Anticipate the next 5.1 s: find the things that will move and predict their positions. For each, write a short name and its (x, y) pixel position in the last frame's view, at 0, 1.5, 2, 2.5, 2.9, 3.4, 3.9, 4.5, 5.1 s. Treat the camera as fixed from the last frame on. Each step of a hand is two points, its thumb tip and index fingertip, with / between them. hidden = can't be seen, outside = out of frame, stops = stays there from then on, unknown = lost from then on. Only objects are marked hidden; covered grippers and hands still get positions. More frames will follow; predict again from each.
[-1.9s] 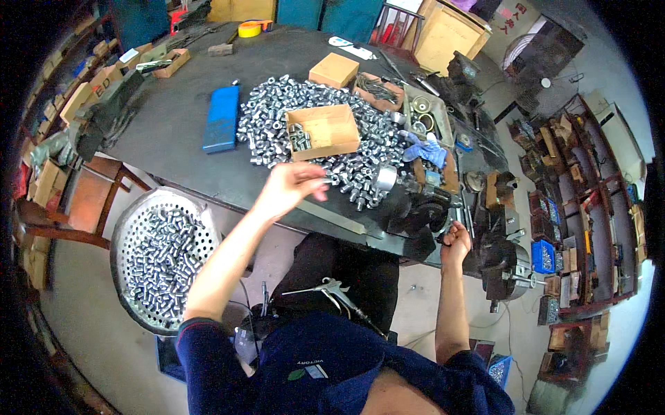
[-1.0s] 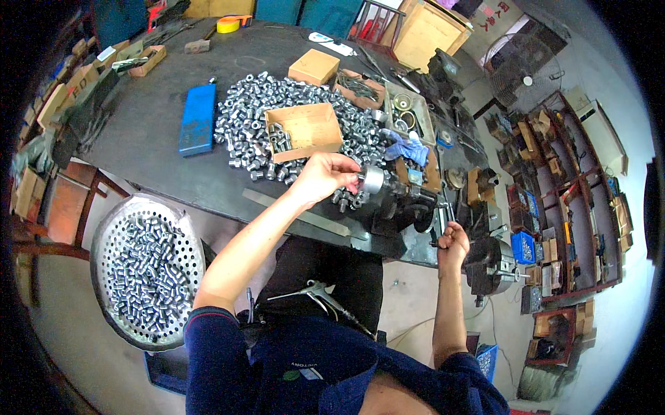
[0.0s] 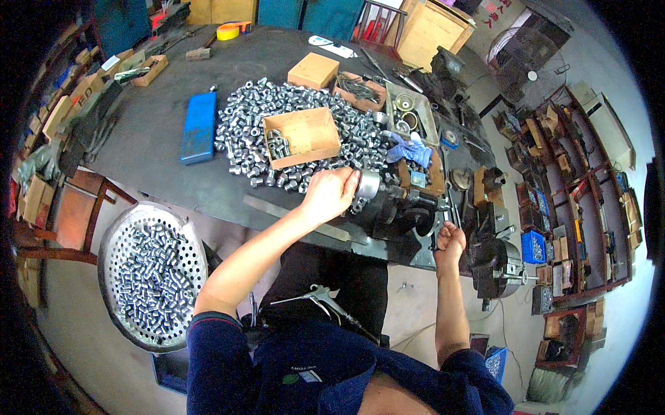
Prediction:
hand crank of bench threading machine: (441, 230) (438, 234) (434, 231) (438, 229) (436, 229) (451, 231) (458, 216) (460, 215) (436, 226)
small steel fitting: hidden hidden (180, 255) (340, 182) (356, 179) stops
left hand: (358, 174)/(347, 183) (196, 221)/(194, 211) (180, 253)/(178, 250) (337, 184)/(338, 182) (353, 178)/(357, 175) (353, 179)/(357, 181) (354, 178)/(357, 179) (354, 178)/(357, 177) (358, 172)/(347, 181)
right hand: (453, 225)/(446, 222) (454, 226)/(448, 222) (451, 223)/(445, 220) (452, 224)/(445, 222) (452, 225)/(445, 223) (470, 221)/(462, 218) (476, 211)/(468, 208) (478, 204)/(469, 201) (447, 218)/(442, 216)

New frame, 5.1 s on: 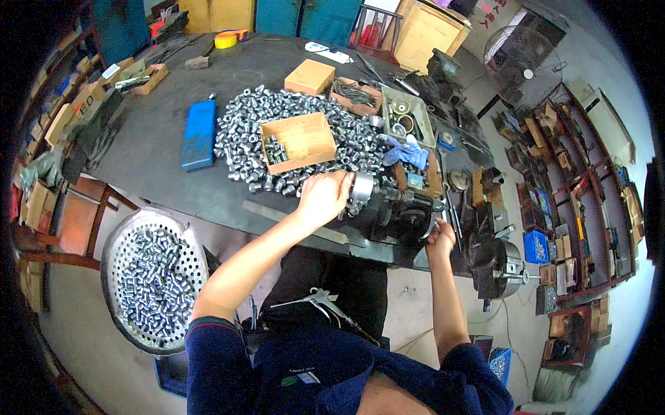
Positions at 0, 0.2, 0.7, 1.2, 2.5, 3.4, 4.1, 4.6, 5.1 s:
hand crank of bench threading machine: (433, 228) (448, 235) (443, 200) (435, 225) (431, 231) (449, 234) (435, 232) (451, 200) (444, 204)
small steel fitting: (351, 185) (351, 184) (353, 183) (329, 160) hidden hidden hidden hidden hidden
small steel fitting: hidden hidden hidden hidden (222, 233) (350, 185) (352, 188) (349, 184) (325, 150)
left hand: (351, 176)/(341, 186) (351, 177)/(340, 187) (350, 174)/(338, 186) (331, 156)/(319, 161) (221, 234)/(224, 231) (348, 184)/(351, 181) (351, 178)/(340, 188) (348, 175)/(336, 185) (322, 147)/(313, 151)
right hand: (444, 220)/(439, 218) (465, 226)/(458, 224) (449, 187)/(443, 185) (443, 214)/(439, 213) (446, 226)/(440, 223) (469, 222)/(460, 220) (445, 223)/(438, 222) (470, 187)/(463, 184) (449, 194)/(444, 193)

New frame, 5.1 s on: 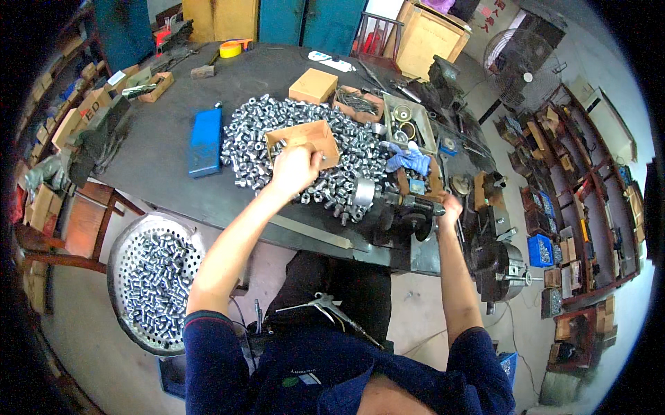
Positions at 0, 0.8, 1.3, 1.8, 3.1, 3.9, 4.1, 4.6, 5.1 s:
hand crank of bench threading machine: (442, 205) (434, 230) (433, 232) (432, 233) (442, 201) (444, 198) (450, 225) (447, 200) (434, 233)
small steel fitting: hidden (178, 257) (188, 250) (216, 232) (351, 191) (346, 188) (342, 189) (305, 148) hidden
left hand: (320, 155)/(310, 159) (182, 263)/(179, 260) (188, 261)/(185, 258) (216, 237)/(216, 230) (350, 184)/(341, 192) (346, 181)/(334, 191) (345, 183)/(333, 194) (305, 145)/(294, 151) (183, 239)/(180, 230)
right hand: (447, 196)/(441, 194) (442, 219)/(438, 216) (444, 223)/(438, 220) (442, 226)/(438, 222) (452, 185)/(446, 183) (457, 184)/(451, 181) (471, 216)/(462, 213) (460, 186)/(455, 182) (446, 224)/(441, 221)

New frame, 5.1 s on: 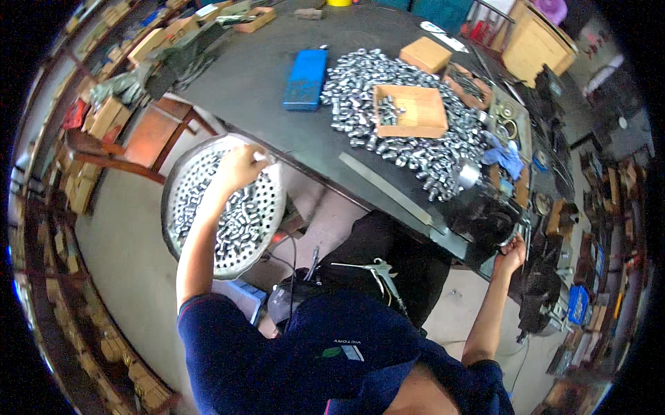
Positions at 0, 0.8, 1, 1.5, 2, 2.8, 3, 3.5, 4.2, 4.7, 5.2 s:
hand crank of bench threading machine: (507, 243) (506, 242) (506, 240) (507, 247) (536, 222) (507, 240) (525, 213) (514, 235) (508, 243) stops
small steel fitting: hidden (362, 169) (448, 162) (452, 166) (453, 168) (456, 170) (454, 167) (441, 136) hidden hidden hidden
small steel fitting: hidden hidden hidden hidden hidden hidden hidden hidden (255, 172) (250, 173) (295, 164)
left hand: (266, 163)/(265, 154) (359, 170)/(360, 167) (442, 162)/(444, 161) (451, 166)/(454, 163) (454, 159)/(444, 171) (457, 161)/(445, 166) (454, 158)/(442, 162) (435, 130)/(422, 133) (254, 179)/(258, 168) (249, 180)/(248, 176) (292, 169)/(295, 163)
right hand: (521, 239)/(517, 233) (519, 239)/(515, 235) (519, 239)/(516, 234) (521, 245)/(517, 241) (556, 213)/(549, 207) (520, 230)/(515, 226) (537, 201)/(534, 197) (518, 217)/(515, 215) (519, 236)/(516, 231) stops

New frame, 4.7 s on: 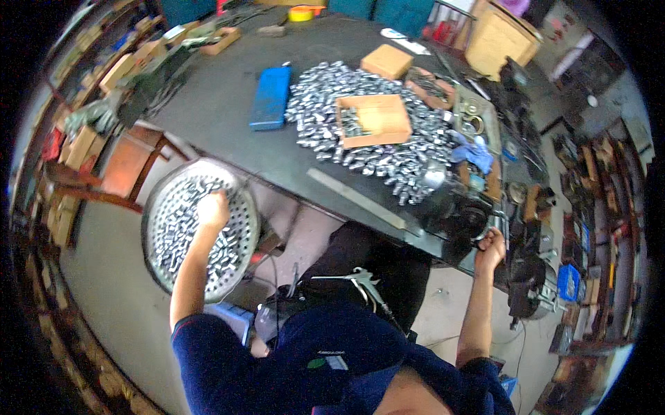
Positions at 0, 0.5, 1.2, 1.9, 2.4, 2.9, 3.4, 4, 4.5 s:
hand crank of bench threading machine: (482, 237) (484, 237) (485, 240) (493, 215) (488, 230) (494, 241) (508, 221) (486, 236) (484, 236)
small steel fitting: (223, 196) (265, 183) (420, 170) (421, 171) (424, 172) (417, 170) hidden hidden hidden
small steel fitting: hidden hidden hidden hidden hidden hidden hidden (219, 206) (285, 187)
left hand: (223, 202)/(221, 199) (263, 189)/(265, 183) (419, 171)/(421, 167) (423, 162)/(411, 170) (425, 162)/(412, 169) (419, 163)/(406, 175) (355, 115)/(349, 108) (223, 216)/(222, 214) (286, 189)/(287, 181)
right hand: (499, 231)/(493, 227) (498, 232)/(493, 229) (499, 235)/(494, 232) (503, 207)/(497, 204) (497, 215)/(492, 212) (510, 237)/(504, 234) (526, 213)/(524, 206) (499, 229)/(495, 224) (498, 232)/(493, 229)

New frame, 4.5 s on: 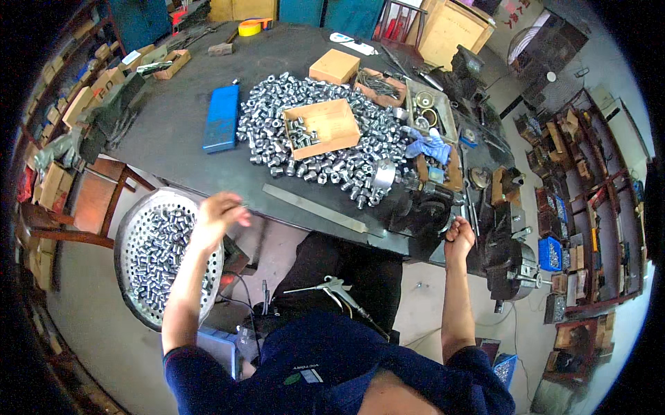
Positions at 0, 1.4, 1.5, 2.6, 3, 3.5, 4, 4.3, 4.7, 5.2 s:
hand crank of bench threading machine: (451, 226) (475, 199) (466, 195) (473, 219) (455, 203) (462, 228) (452, 229) (453, 228) (454, 231) (466, 229)
small steel fitting: (241, 207) (372, 173) (373, 173) (369, 172) (315, 114) hidden hidden hidden hidden hidden
small steel fitting: hidden hidden hidden hidden hidden (188, 243) (201, 225) (315, 181) (374, 172) (372, 173)
left hand: (243, 209)/(243, 201) (372, 163)/(364, 180) (374, 162)/(366, 180) (367, 163)/(356, 177) (320, 117)/(312, 113) (191, 247)/(189, 242) (199, 229)/(199, 225) (309, 186)/(312, 177) (372, 173)/(374, 170) (369, 166)/(372, 172)
right hand: (465, 220)/(459, 218) (493, 184)/(485, 179) (479, 181)/(473, 176) (496, 209)/(487, 204) (460, 190)/(455, 189) (478, 227)/(473, 221) (468, 223)/(460, 219) (466, 223)/(461, 221) (469, 226)/(462, 223) (484, 221)/(477, 218)

